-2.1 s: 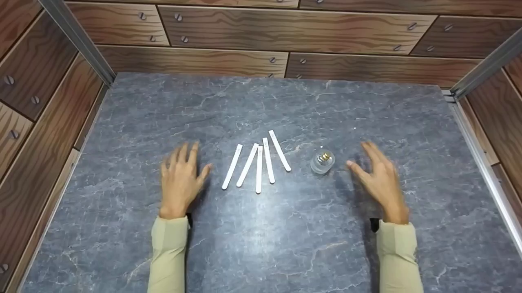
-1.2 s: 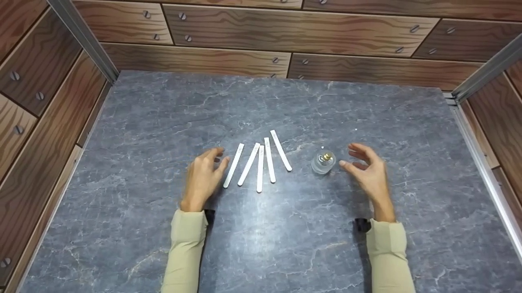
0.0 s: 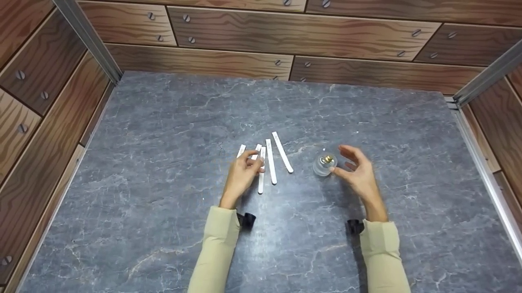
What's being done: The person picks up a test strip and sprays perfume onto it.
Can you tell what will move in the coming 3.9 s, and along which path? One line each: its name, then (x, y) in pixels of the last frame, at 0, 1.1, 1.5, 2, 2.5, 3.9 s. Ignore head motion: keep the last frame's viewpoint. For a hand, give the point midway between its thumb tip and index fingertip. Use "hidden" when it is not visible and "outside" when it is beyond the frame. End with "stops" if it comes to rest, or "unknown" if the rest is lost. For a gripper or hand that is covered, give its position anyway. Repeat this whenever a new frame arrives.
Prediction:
white paper test strip: (271, 161) (259, 160) (265, 159) stops
left hand: (268, 160) (292, 165) (287, 166) (292, 167) (286, 159) (286, 161)

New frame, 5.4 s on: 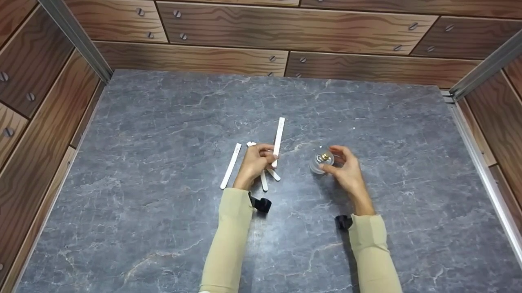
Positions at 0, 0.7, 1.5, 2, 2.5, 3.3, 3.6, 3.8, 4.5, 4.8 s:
glass perfume bottle with gold nozzle: (321, 162) (322, 162) (328, 158) (328, 158) (332, 160) stops
white paper test strip: (278, 142) (275, 145) (273, 147) (271, 149) (275, 150) (278, 152) (279, 155) (281, 154) stops
left hand: (284, 157) (281, 161) (277, 164) (276, 165) (279, 167) (282, 168) (282, 169) (283, 170) stops

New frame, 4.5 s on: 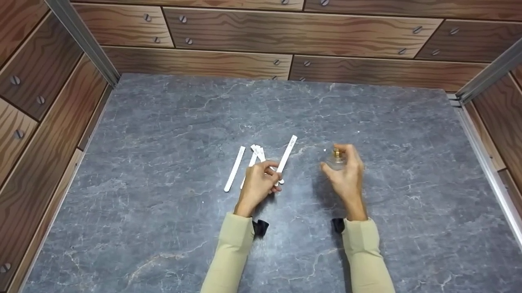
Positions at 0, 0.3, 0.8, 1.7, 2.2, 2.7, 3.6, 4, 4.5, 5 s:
glass perfume bottle with gold nozzle: (337, 161) (340, 162) (338, 163) (342, 162) (343, 162) (343, 163) (348, 163) stops
white paper test strip: (285, 157) (288, 158) (285, 157) (284, 156) (283, 156) (284, 155) (283, 155) (285, 149) (293, 146) (296, 143)
left hand: (287, 174) (290, 175) (287, 172) (287, 172) (286, 171) (287, 171) (284, 171) (288, 166) (294, 161) (298, 158)
right hand: (333, 159) (335, 161) (334, 163) (338, 161) (340, 160) (339, 163) (343, 161) (347, 161) stops

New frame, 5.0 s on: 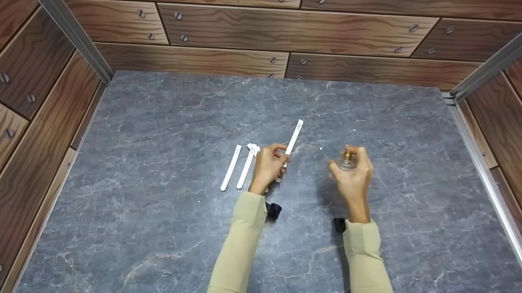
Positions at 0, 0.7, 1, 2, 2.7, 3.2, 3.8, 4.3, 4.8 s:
white paper test strip: (293, 142) (299, 139) (300, 134) (299, 121) stops
left hand: (294, 156) (302, 154) (303, 152) (298, 136) (290, 143) (281, 151) (276, 161) (275, 168) (271, 169)

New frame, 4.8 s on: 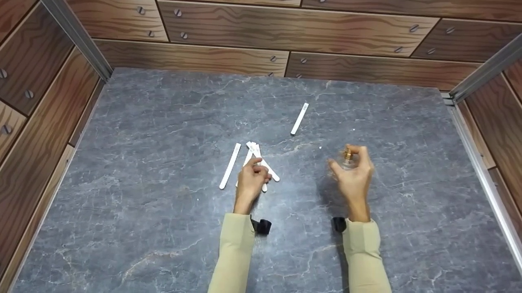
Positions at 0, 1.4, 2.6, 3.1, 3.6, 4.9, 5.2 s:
white paper test strip: (264, 164) (263, 163) (269, 154) (280, 154) (288, 154) (298, 154) (306, 157)
white paper test strip: (264, 187) (260, 162) (270, 162) (257, 163) stops
left hand: (270, 168) (265, 168) (271, 175) (281, 175) (289, 175) (298, 173) (302, 176)

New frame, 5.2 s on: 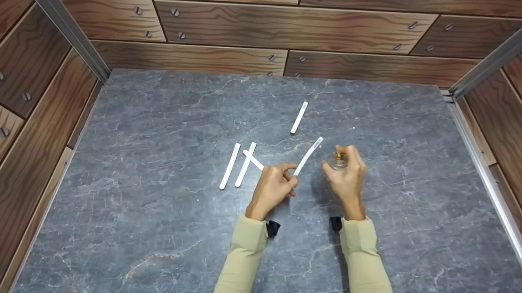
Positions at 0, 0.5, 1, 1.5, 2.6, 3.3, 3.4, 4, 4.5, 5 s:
white paper test strip: (307, 156) (304, 155) (302, 153) (300, 153) (300, 152) (297, 151) (298, 151) (295, 132) (282, 118) (286, 113)
left hand: (303, 175) (301, 174) (299, 172) (298, 172) (297, 171) (296, 170) (295, 170) (294, 150) (284, 137) (285, 134)

